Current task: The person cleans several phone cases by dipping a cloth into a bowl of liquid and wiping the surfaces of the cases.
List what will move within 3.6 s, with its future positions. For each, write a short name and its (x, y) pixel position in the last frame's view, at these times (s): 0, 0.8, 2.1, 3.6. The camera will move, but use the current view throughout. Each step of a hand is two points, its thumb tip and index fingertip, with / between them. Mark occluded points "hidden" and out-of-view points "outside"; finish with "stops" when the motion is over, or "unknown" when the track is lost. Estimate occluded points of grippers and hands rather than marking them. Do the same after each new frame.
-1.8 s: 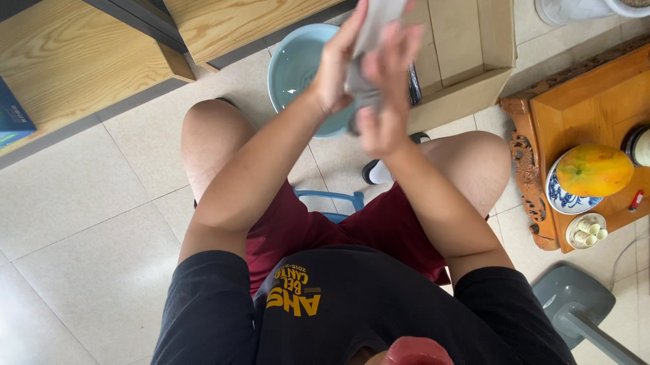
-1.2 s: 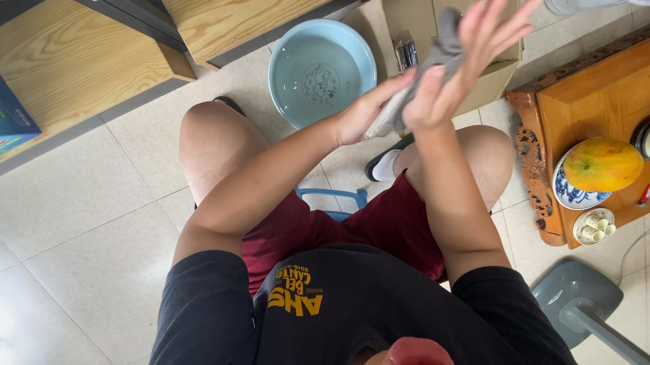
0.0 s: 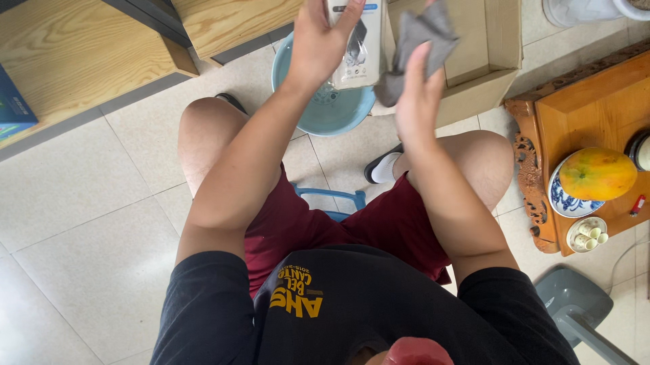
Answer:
gray cloth: (418, 46) (496, 27) (459, 33) (495, 17)
clear phone case in white packaging: (356, 35) (414, 80) (394, 47) (427, 84)
left hand: outside (421, 72)/(419, 61) (385, 16)/(389, 22) (428, 85)/(442, 55)
right hand: (427, 48)/(419, 33) (509, 28)/(464, 5) (478, 48)/(468, 15) (509, 21)/(514, 1)

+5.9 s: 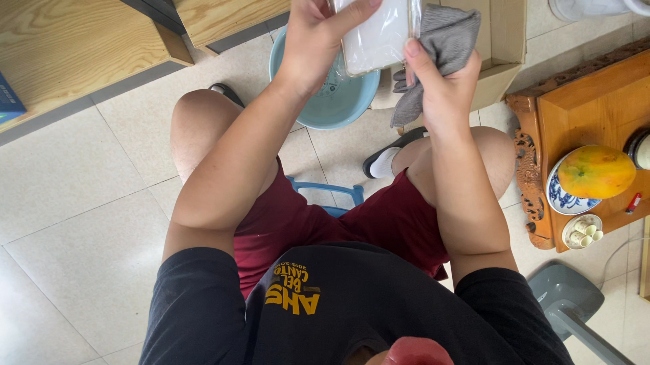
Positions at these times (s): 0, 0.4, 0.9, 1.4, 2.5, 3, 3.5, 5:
gray cloth: (445, 46) (448, 48) (430, 45) (516, 26) (390, 67) (509, 17) (424, 63) (464, 67)
clear phone case in white packaging: (378, 25) (366, 19) (402, 56) (431, 77) (422, 28) (434, 79) (372, 29) (396, 73)
right hand: (403, 45)/(416, 69) (476, 27)/(460, 10) (422, 54)/(438, 5) (542, 23)/outside (379, 83)/(402, 21) (500, 33)/(526, 7) (442, 72)/(431, 47) (523, 49)/(482, 7)

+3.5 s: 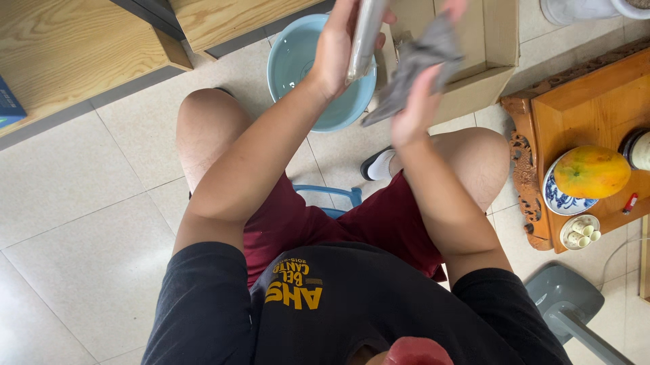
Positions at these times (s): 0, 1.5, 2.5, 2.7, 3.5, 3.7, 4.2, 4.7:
gray cloth: (418, 63) (457, 66) (395, 71) (425, 50) (398, 66) (421, 53) (436, 51) (369, 73)
clear phone case in white packaging: (367, 30) (391, 72) (347, 84) (358, 76) (364, 36) (376, 37) (380, 66) (387, 81)
left hand: outside/(391, 19) (404, 69)/(419, 21) (400, 91)/(407, 86) (397, 101)/(414, 91) (371, 68)/(364, 3) (388, 74)/(364, 0) (401, 58)/(409, 9) (381, 83)/(389, 70)
right hand: (436, 72)/(425, 48) (513, 47)/(473, 7) (393, 72)/(383, 28) (426, 48)/(427, 10) (364, 65)/(382, 59) (397, 41)/(408, 38) (425, 35)/(434, 24) (365, 78)/(357, 29)

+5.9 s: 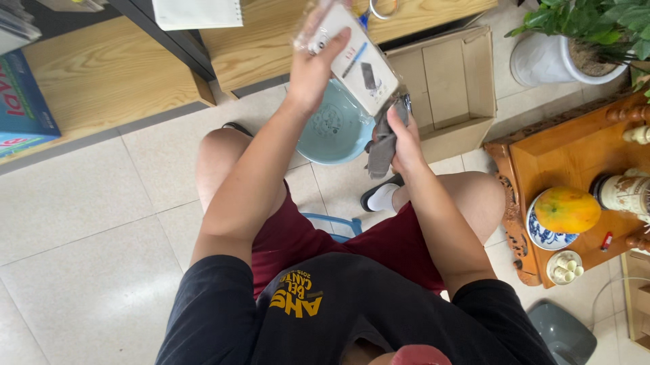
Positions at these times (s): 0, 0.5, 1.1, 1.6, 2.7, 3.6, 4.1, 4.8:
gray cloth: (386, 137) (456, 66) outside outside outside (432, 98) (434, 93) (470, 105)
clear phone case in white packaging: (352, 59) outside outside outside hidden hidden hidden hidden
black striped BEFASHION phone case in plastic sleeve: hidden hidden outside outside outside (381, 37) outside (433, 73)
left hand: (347, 31)/(337, 5) (369, 66)/(358, 42) (381, 112)/(375, 100) (378, 118)/(373, 99) (376, 113)/(371, 99) (368, 15)/(370, 22) (347, 10)/(355, 6) (376, 53)/(380, 48)
right hand: (396, 103)/(392, 110) (450, 26)/(459, 20) outside outside outside (428, 67)/(434, 67) (430, 67)/(435, 53) (461, 81)/(463, 78)

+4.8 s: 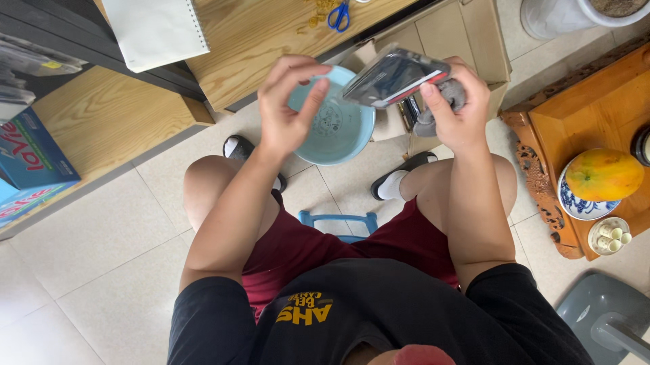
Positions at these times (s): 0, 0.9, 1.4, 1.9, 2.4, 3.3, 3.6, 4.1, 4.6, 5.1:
gray cloth: (442, 103) (418, 104) (435, 94) (441, 93) (415, 111) (415, 113) (417, 110) (411, 113) (414, 109) (418, 120)
black striped BEFASHION phone case in plastic sleeve: (396, 77) (373, 86) (381, 70) (389, 59) (376, 89) (376, 101) (371, 109) (364, 106) (369, 100) (375, 124)
left hand: (323, 76)/(327, 69) (343, 83)/(338, 84) (339, 84)/(334, 96) (335, 78)/(334, 90) (347, 95)/(346, 83) (347, 108)/(339, 107) (347, 96)/(345, 97) (339, 83)/(337, 89) (335, 81)/(339, 80) (336, 86)/(347, 74)
right hand: (427, 80)/(430, 76) (398, 89)/(390, 81) (404, 82)/(391, 83) (419, 82)/(403, 79) (396, 92)/(393, 82) (392, 101)/(392, 93) (395, 99)/(399, 94) (390, 96)/(394, 91) (394, 92)/(400, 93) (399, 100)/(403, 100)

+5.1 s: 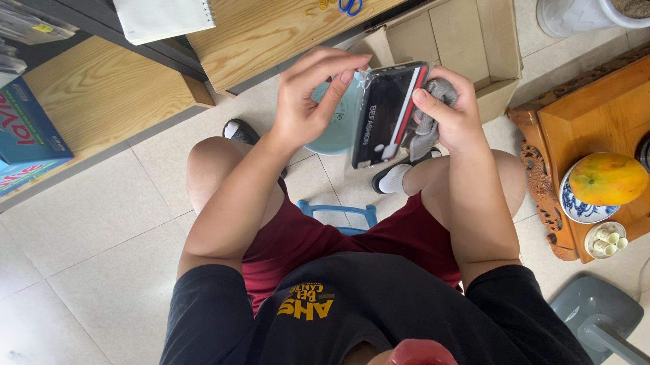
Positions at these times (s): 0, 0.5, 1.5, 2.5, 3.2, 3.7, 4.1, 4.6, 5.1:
black striped BEFASHION phone case in plastic sleeve: (388, 115) (396, 127) (389, 121) (390, 114) (392, 112) (386, 116) (389, 112) (384, 103) (384, 103)
left hand: (352, 72)/(365, 59) (364, 95)/(366, 91) (352, 69)/(354, 63) (351, 68)/(353, 73) (356, 75)/(357, 80) (361, 87)/(354, 86) (359, 82)/(354, 82) (351, 68)/(350, 74) (350, 64)/(353, 66)

